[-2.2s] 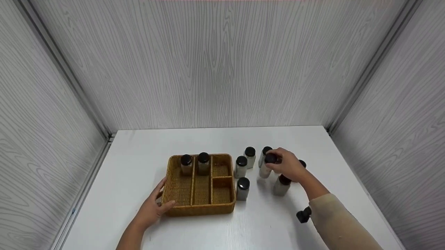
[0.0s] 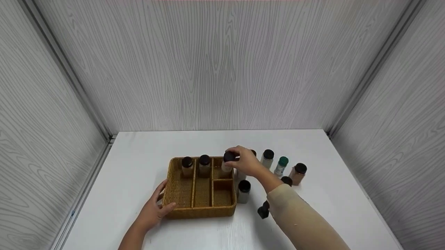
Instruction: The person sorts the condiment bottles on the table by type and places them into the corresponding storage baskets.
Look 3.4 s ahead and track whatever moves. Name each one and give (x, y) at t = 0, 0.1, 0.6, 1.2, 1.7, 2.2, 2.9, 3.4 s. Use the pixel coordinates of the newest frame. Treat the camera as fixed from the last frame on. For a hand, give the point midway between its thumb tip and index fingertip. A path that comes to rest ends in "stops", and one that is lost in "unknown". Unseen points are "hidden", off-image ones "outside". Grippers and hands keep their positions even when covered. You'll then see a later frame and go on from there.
right hand: (222, 155) (221, 156) (219, 160) (217, 160) (217, 160) (218, 157) (229, 154) (241, 156)

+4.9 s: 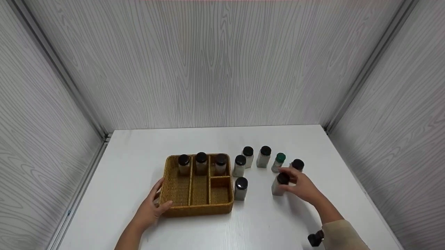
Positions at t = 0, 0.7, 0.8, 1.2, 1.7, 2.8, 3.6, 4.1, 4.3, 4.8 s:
black-capped spice jar with off-white contents: (280, 185) (280, 185) (280, 185) (280, 184) (281, 184) (281, 178) (278, 177) (273, 175) (269, 176) (255, 175)
right hand: (275, 175) (277, 175) (277, 175) (277, 175) (278, 174) (278, 167) (274, 165) (269, 164) (265, 164) (251, 163)

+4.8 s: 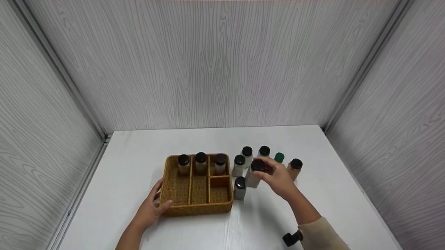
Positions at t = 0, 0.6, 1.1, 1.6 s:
black-capped spice jar with off-white contents: (254, 174) (232, 178) (219, 180) (209, 181)
right hand: (250, 162) (227, 168) (213, 170) (203, 171)

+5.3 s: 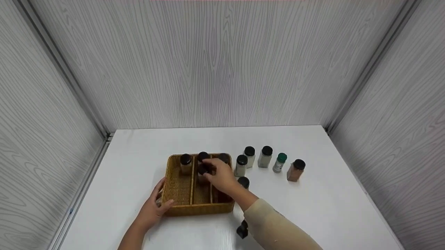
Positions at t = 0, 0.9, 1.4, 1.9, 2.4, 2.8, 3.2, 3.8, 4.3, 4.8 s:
right hand: (201, 163) (215, 161) (237, 165) (240, 175) (237, 179) (238, 180) (237, 180) (237, 180) (237, 179) (238, 175)

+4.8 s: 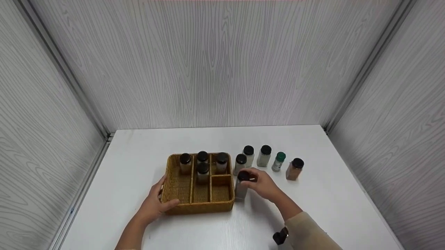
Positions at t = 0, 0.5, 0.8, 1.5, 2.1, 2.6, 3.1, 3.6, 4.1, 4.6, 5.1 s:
black-capped spice jar with grayish contents: (242, 184) (243, 179) (242, 176) (230, 170) (215, 173) (200, 177) (188, 178) (186, 174) stops
right hand: (238, 174) (238, 168) (237, 165) (225, 159) (210, 162) (195, 165) (181, 167) (180, 163) stops

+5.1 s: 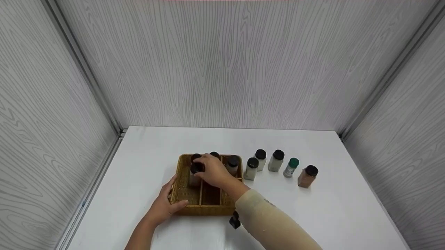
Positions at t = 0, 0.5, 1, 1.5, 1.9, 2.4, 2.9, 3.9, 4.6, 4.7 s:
right hand: (191, 164) (191, 166) (192, 164) (195, 160) (208, 158) (234, 153) (248, 156) (247, 158) stops

